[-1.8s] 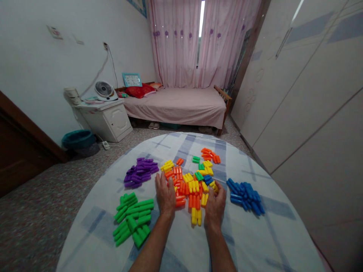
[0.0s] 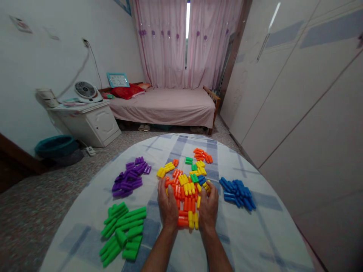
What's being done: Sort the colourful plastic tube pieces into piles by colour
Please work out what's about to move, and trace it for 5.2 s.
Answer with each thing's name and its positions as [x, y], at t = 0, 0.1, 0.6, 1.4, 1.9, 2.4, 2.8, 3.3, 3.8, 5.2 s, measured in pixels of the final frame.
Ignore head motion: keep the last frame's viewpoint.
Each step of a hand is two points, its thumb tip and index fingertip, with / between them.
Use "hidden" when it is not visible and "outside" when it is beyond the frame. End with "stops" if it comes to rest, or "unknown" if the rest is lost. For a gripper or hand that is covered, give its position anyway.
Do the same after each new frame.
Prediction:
small green tube piece: [194, 167] [194, 167] [194, 167] [194, 167] [194, 167] [179, 169] stops
green tube piece: [194, 178] [194, 178] [194, 178] [185, 178] [181, 182] stops
yellow tube piece: hidden hidden hidden hidden hidden hidden hidden [188, 163] [216, 226] [207, 219]
left hand: [169, 187]/[166, 178] [167, 185]/[165, 177] [162, 182]/[163, 175] [162, 180]/[166, 175] stops
right hand: [205, 189]/[206, 183] [204, 190]/[205, 183] [198, 185]/[197, 179] [187, 180]/[187, 176] [199, 165]/[201, 161] [190, 171]/[190, 165] [187, 173]/[185, 166] [193, 167]/[190, 163] [226, 224]/[220, 222] [181, 159]/[178, 152]

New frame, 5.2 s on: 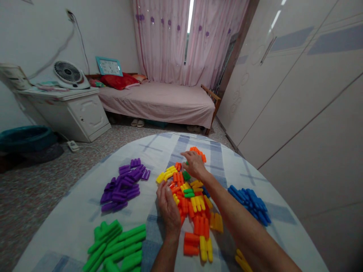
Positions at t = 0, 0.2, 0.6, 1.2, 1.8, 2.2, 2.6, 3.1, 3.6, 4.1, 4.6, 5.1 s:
small orange tube piece: [178, 166] [177, 168] [189, 158] [195, 162] [201, 166] hidden hidden hidden hidden hidden hidden hidden
orange tube piece: [178, 178] [178, 178] [178, 178] [178, 178] [180, 179] [199, 161] [211, 163] stops
green tube piece: [192, 165] [192, 165] [192, 165] [192, 165] [192, 165] [192, 165] [192, 165] [188, 164] [182, 185] stops
yellow tube piece: [243, 261] [243, 261] [243, 261] [243, 261] [243, 261] [243, 261] [243, 261] [243, 261] [243, 261] [251, 267] hidden hidden
yellow tube piece: [216, 222] [216, 222] [216, 222] [216, 222] [216, 222] [216, 222] [216, 222] [216, 222] [216, 222] [216, 222] [216, 222] [228, 232]
left hand: [167, 189]/[171, 182] [167, 189]/[171, 182] [167, 188]/[170, 182] [166, 189]/[169, 182] [167, 188]/[170, 182] [167, 189]/[170, 182] [167, 188]/[171, 182] [167, 189]/[171, 182] [166, 189]/[170, 182] [169, 190]/[174, 183] [202, 223]/[201, 211] [199, 258]/[203, 244]
right hand: [186, 163]/[182, 155] [179, 168]/[173, 166] [188, 161]/[189, 156] [190, 167]/[190, 160] [180, 182]/[179, 175] [203, 158]/[203, 159] [215, 158]/[214, 156] [188, 168]/[190, 164] [193, 187]/[189, 177] [250, 250]/[249, 233] [221, 235]/[223, 215] [228, 238]/[227, 225]

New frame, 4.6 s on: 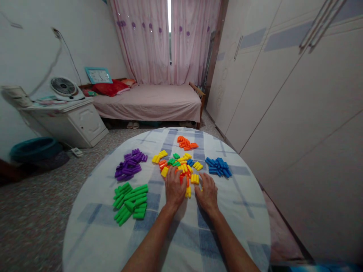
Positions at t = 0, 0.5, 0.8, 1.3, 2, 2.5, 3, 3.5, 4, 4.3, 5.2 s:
green tube piece: [172, 161] [172, 161] [172, 161] [173, 161] [152, 168] [135, 198] hidden hidden hidden hidden hidden
green tube piece: [176, 164] [176, 164] [176, 164] [176, 164] [176, 164] [176, 164] [177, 164] [167, 163] [121, 204] [122, 204] hidden
yellow tube piece: [156, 159] [156, 159] [156, 159] [156, 159] [156, 159] [156, 159] [156, 159] [156, 159] [156, 159] [156, 159] [165, 156]
yellow tube piece: [195, 179] [202, 184] [203, 186] [203, 183] [204, 184] [204, 184] [204, 184] [204, 183] [204, 184] [204, 184] [200, 185]
left hand: [184, 178]/[183, 172] [182, 197]/[184, 189] [173, 181]/[176, 175] [174, 164]/[173, 162] [152, 171]/[157, 164] [140, 199]/[143, 193] [177, 166]/[178, 164] [167, 168]/[169, 161] [124, 208]/[126, 198] [128, 200]/[129, 193] [168, 162]/[166, 155]

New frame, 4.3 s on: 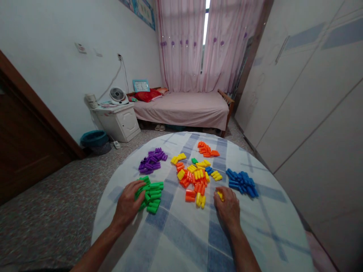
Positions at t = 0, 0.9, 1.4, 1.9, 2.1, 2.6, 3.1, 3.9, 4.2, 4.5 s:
wide orange tube piece: [190, 196] [190, 196] [190, 196] [190, 196] [190, 196] hidden hidden [184, 185] stops
yellow tube piece: [175, 160] [183, 158] [217, 199] [212, 198] stops
long yellow tube piece: [181, 156] [181, 156] [181, 156] [182, 156] [182, 155] [196, 189] [210, 215] stops
left hand: [145, 190]/[147, 184] [185, 164]/[184, 157] [215, 202]/[219, 194] [181, 158]/[180, 155] [180, 159]/[180, 157] [190, 192]/[193, 184] [199, 206]/[207, 199] [184, 185]/[186, 179] stops

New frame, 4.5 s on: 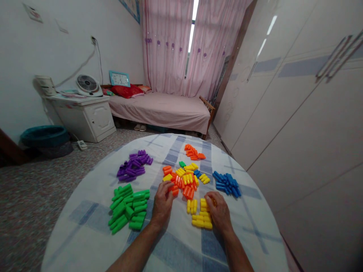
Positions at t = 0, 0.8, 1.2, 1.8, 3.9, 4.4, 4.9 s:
yellow tube piece: [204, 178] [201, 177] [210, 185] [202, 208] stops
right hand: [208, 196]/[205, 198] [201, 180]/[200, 173] [207, 189]/[204, 180] [202, 179]/[195, 171] unknown

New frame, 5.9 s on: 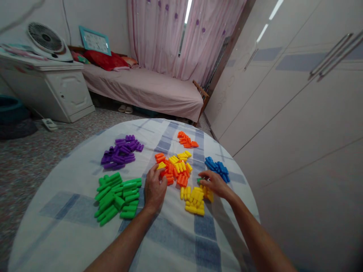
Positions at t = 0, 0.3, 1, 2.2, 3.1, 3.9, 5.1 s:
small green tube piece: [200, 181] [196, 184] hidden [179, 201] hidden hidden hidden
small yellow tube piece: [189, 167] [189, 167] [189, 167] [189, 167] [189, 167] [189, 167] [206, 169]
left hand: [163, 177]/[165, 170] [163, 177]/[165, 170] [163, 177]/[165, 170] [185, 198]/[190, 193] [136, 185]/[140, 179] [162, 168]/[160, 160] [163, 164]/[161, 157]
right hand: [201, 181]/[198, 177] [188, 188]/[192, 179] [193, 193]/[196, 189] [203, 188]/[201, 181] [218, 197]/[214, 188] [217, 197]/[214, 190] [207, 170]/[204, 167]

